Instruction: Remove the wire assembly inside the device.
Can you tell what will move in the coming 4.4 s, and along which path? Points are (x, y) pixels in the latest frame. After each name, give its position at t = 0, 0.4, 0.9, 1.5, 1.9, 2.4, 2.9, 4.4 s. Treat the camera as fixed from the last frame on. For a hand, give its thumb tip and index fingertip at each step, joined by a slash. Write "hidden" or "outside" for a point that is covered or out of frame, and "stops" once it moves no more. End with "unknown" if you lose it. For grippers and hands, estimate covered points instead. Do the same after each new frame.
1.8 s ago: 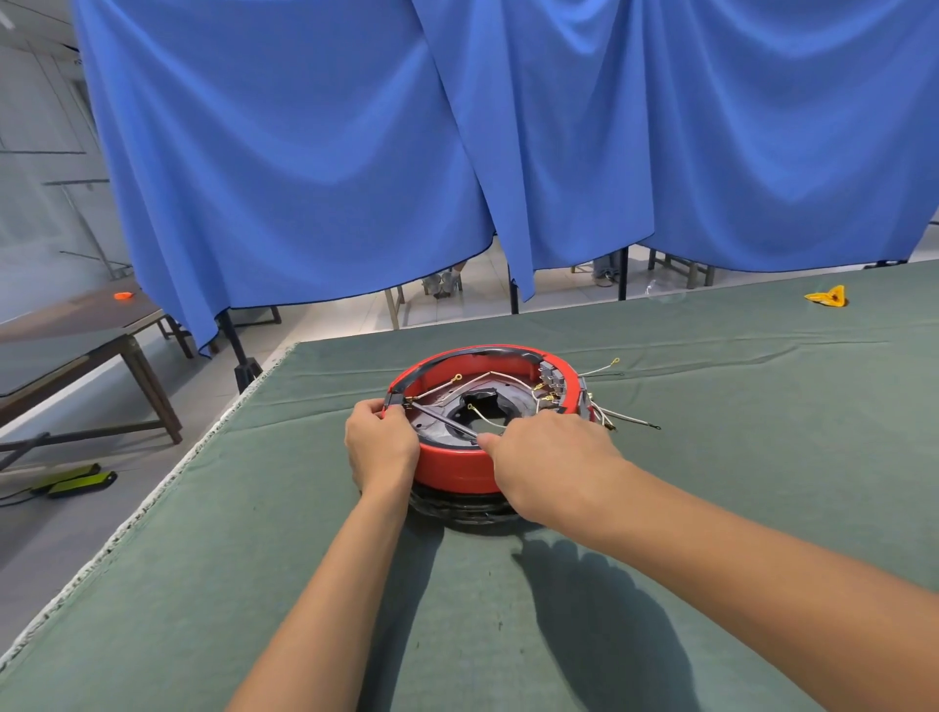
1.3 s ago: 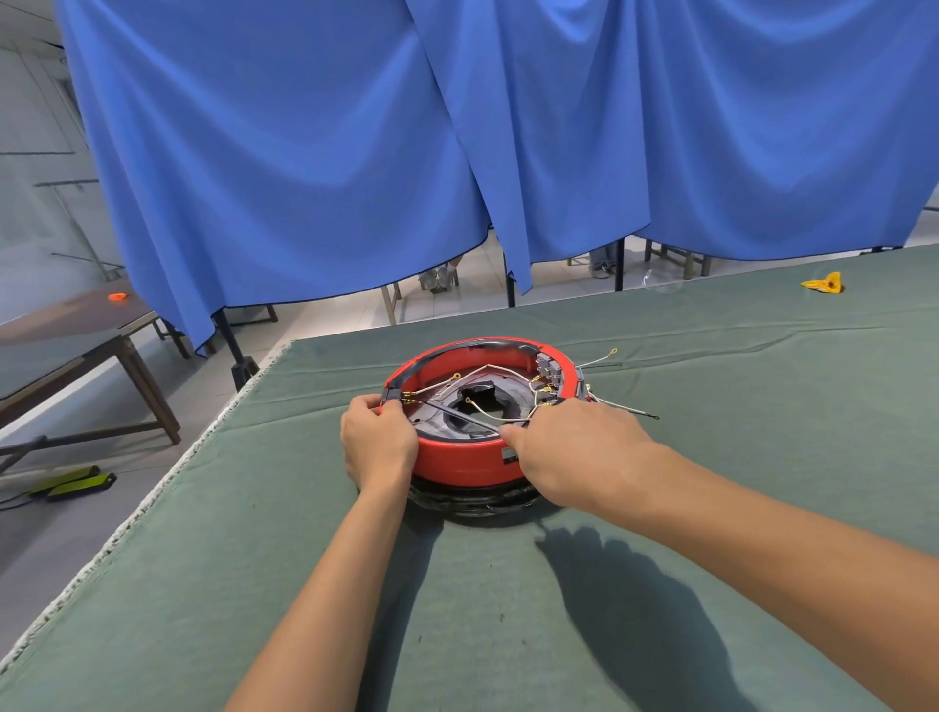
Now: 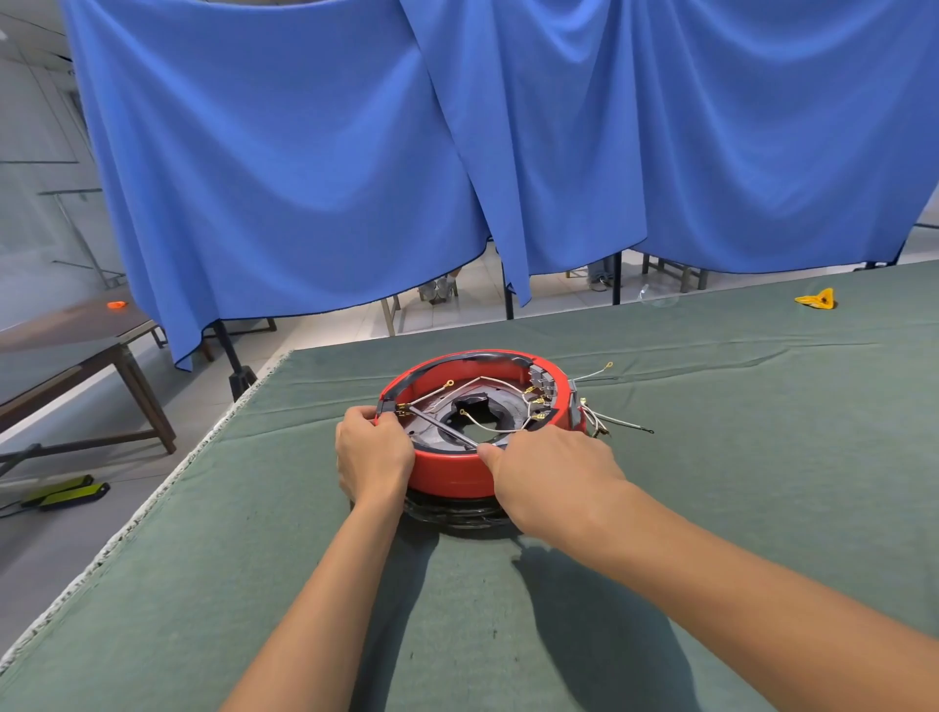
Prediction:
screwdriver with navy and orange handle: (478, 448) (475, 445) (454, 447) (516, 392) (513, 367) (521, 369) (521, 370) (620, 383)
white wire assembly with brass terminals: (494, 385) (494, 385) (494, 385) (494, 385) (494, 385) (501, 385) (497, 386) (530, 413)
left hand: (380, 406)/(380, 412) (379, 407)/(381, 412) (378, 408)/(378, 412) (386, 405)/(390, 411) (401, 389)/(398, 377) (474, 423)/(466, 406) (487, 410)/(477, 419) (503, 390)/(503, 412)
right hand: (509, 455)/(462, 428) (496, 437)/(483, 432) (472, 468)/(475, 453) (501, 403)/(548, 427) (533, 381)/(544, 381) (538, 389)/(551, 391) (542, 388)/(545, 391) (609, 412)/(624, 430)

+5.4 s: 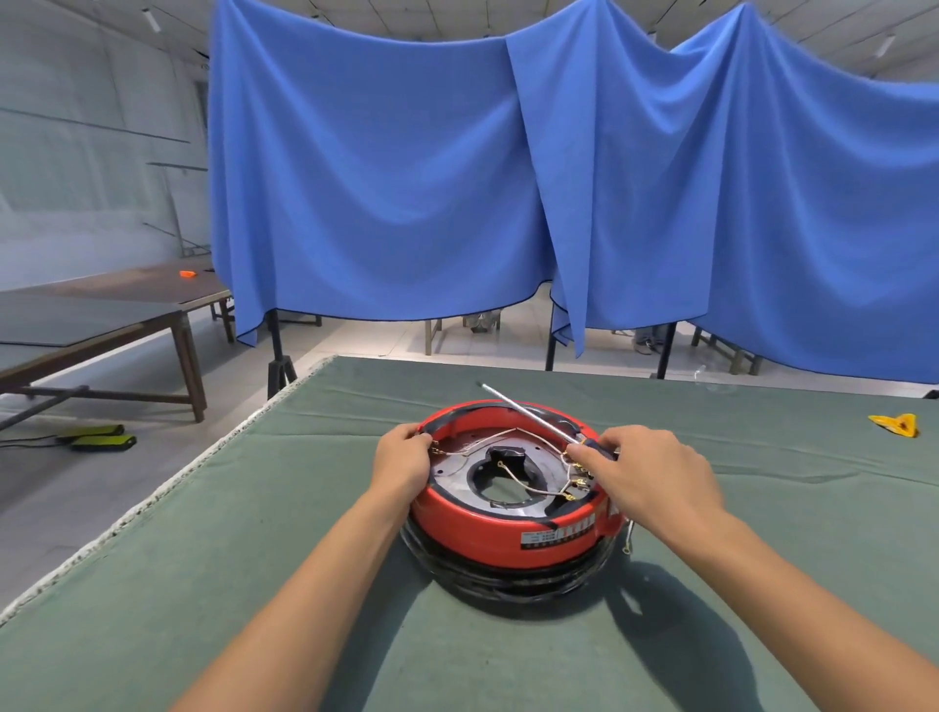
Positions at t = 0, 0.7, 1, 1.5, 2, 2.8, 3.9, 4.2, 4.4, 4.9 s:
screwdriver with navy and orange handle: (580, 442) (556, 496) (550, 496) (547, 495) (527, 508) (543, 507) (562, 441) stops
white wire assembly with brass terminals: (525, 437) (525, 437) (525, 437) (525, 437) (525, 437) (525, 437) (525, 437) (543, 465) (548, 453) (523, 407)
left hand: (425, 439)/(440, 434) (428, 439)/(445, 434) (426, 439)/(445, 435) (424, 438)/(442, 439) (422, 439)/(442, 436) (419, 438)/(439, 441) (458, 441)/(471, 443) (499, 445)/(521, 441) (522, 457)/(533, 455) (483, 395)/(479, 409)
right hand: (569, 432)/(594, 462) (550, 477)/(611, 506) (542, 476)/(606, 504) (541, 476)/(608, 510) (519, 493)/(559, 518) (555, 497)/(566, 495) (565, 437)/(585, 484) (566, 435)/(575, 480) (567, 434)/(581, 483) (567, 430)/(592, 486)

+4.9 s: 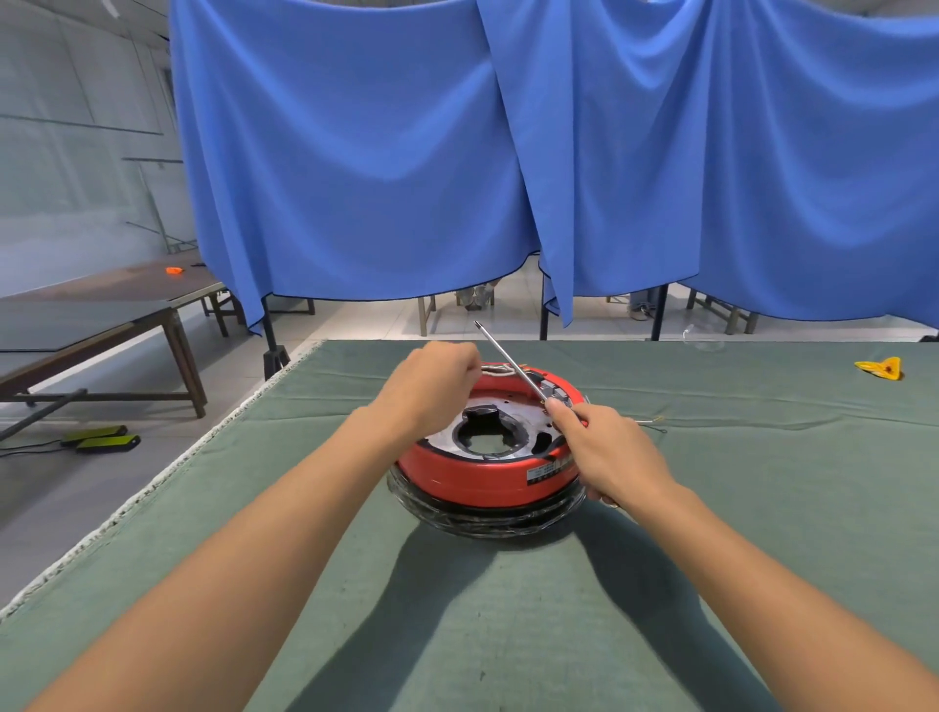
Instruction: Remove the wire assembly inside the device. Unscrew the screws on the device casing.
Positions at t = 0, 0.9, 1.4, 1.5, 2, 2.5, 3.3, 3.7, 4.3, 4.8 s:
round red and black device casing: (491, 454) (491, 454) (491, 454) (491, 454) (488, 449) (491, 448) (478, 457) (496, 479) (512, 512) (503, 558)
screwdriver with navy and orange handle: (546, 399) (606, 390) (675, 359) (638, 366) (599, 375) (662, 418) (635, 466) stops
white wire assembly with brass terminals: (499, 370) (590, 399) (599, 391) (587, 385) (610, 332) (675, 445) stops
small black power socket: hidden (404, 411) (404, 411) (404, 411) (404, 411) (404, 411) (404, 411) (429, 415) (461, 420) (484, 424)
left hand: (465, 364)/(463, 378) (563, 418)/(575, 408) (537, 399)/(530, 376) (529, 393)/(533, 397) (572, 441)/(573, 441) (564, 422)/(540, 450) (517, 441)/(483, 461) (467, 402)/(454, 424) (429, 423)/(435, 400) (486, 441)/(481, 415)
right hand: (549, 392)/(576, 445) (581, 417)/(591, 435) (635, 373)/(640, 391) (607, 381)/(609, 396) (556, 394)/(562, 403) (630, 436)/(637, 448) (632, 434)/(648, 433) (519, 423)/(531, 407) (530, 414)/(558, 388) (503, 413)/(515, 423)

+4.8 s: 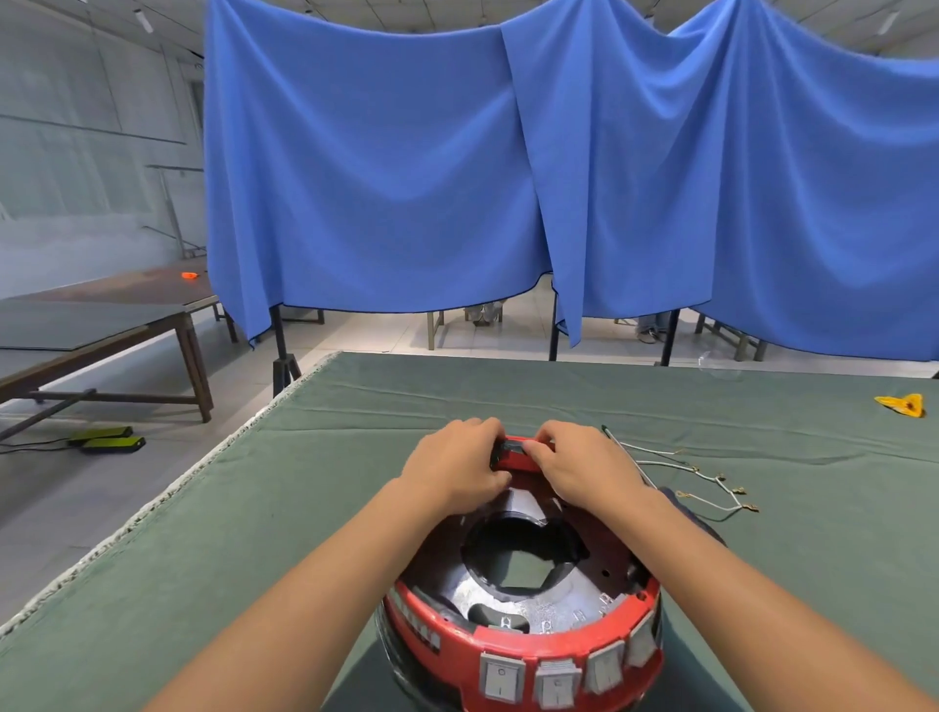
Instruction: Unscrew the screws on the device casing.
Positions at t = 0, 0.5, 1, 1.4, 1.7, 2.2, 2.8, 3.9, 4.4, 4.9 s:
round red and black device casing: (519, 584) (520, 592) (519, 593) (521, 587) (519, 584) (522, 584) (525, 585) (524, 574) (504, 507) (478, 468)
small black power socket: (508, 446) (516, 447) (512, 451) (514, 448) (516, 447) (517, 447) (507, 409) (536, 432) hidden hidden
left hand: (506, 463)/(500, 436) (498, 455)/(493, 442) (503, 457)/(489, 435) (505, 454)/(489, 435) (507, 454)/(492, 435) (510, 453)/(503, 437) (495, 409)/(497, 396) (517, 440)/(523, 428) (540, 438)/(544, 428) (557, 476)/(534, 477)
right hand: (524, 435)/(535, 446) (527, 419)/(547, 447) (527, 420)/(543, 443) (531, 418)/(548, 443) (533, 417)/(547, 441) (532, 419)/(547, 445) (553, 406)/(550, 433) (593, 413)/(593, 433) (586, 454)/(596, 472) (666, 473)/(672, 461)

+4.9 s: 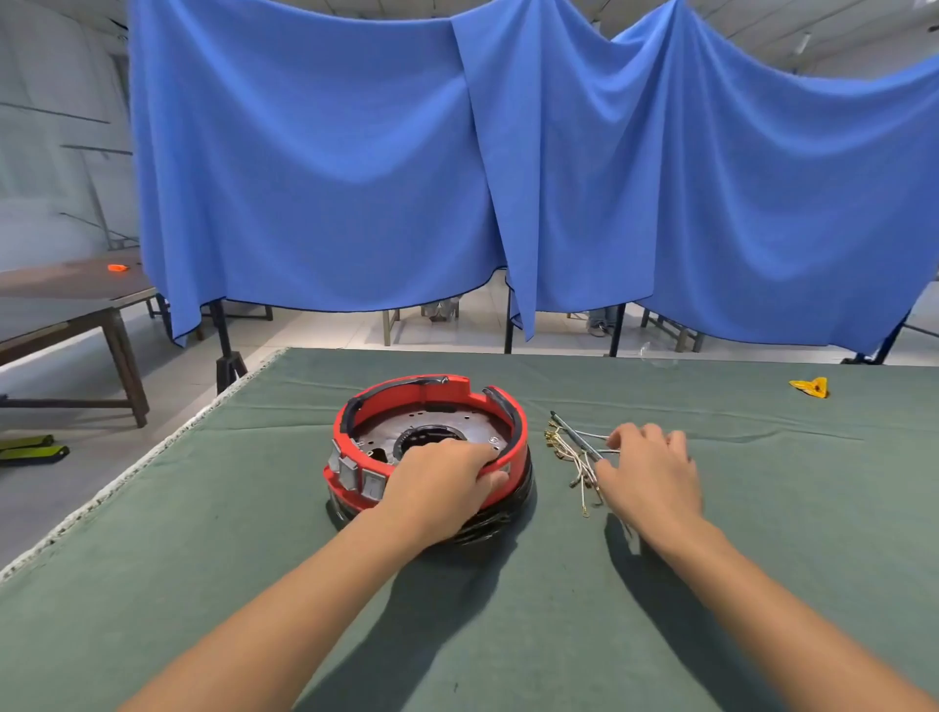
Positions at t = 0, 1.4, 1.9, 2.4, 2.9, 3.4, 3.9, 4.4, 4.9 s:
round red and black device casing: (430, 458) (438, 450) (439, 442) stops
screwdriver with navy and orange handle: (600, 461) (524, 400) (533, 346) (513, 339) (500, 326) (483, 294) (495, 301) (485, 312) (469, 307)
left hand: (506, 462)/(485, 464) (471, 485)/(472, 442) (478, 481)/(475, 443) (476, 472)/(464, 444) (478, 468)/(460, 442) (477, 474)/(461, 444) (476, 477)/(459, 442) (476, 473)/(451, 442) (476, 478)/(449, 453)
right hand: (608, 455)/(614, 444) (505, 415)/(520, 396) (518, 337)/(556, 352) (507, 306)/(541, 325) (483, 296)/(523, 310) (473, 250)/(486, 273) (484, 262)/(508, 284) (475, 279)/(497, 300) (457, 258)/(472, 280)

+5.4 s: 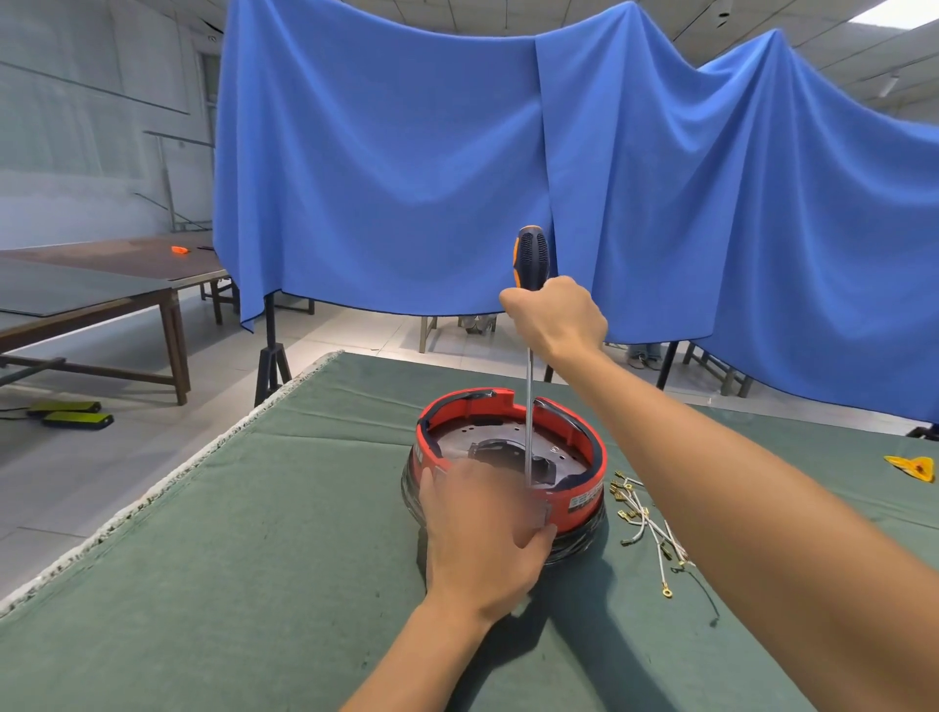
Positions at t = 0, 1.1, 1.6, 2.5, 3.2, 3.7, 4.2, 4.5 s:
screwdriver with navy and orange handle: (530, 348) (649, 375) (682, 389) (657, 438) (695, 488) (655, 476) (695, 504) (681, 498)
left hand: (549, 531)/(514, 500) (554, 520)/(523, 486) (555, 518)/(524, 485) (556, 528)/(524, 496) (560, 529)/(528, 482) stops
right hand: (513, 301)/(530, 313) (645, 322)/(667, 353) (688, 341)/(698, 363) (658, 404)/(660, 416) (713, 456)/(710, 471) (660, 446)/(661, 460) (719, 472)/(714, 486) (698, 468)/(692, 481)

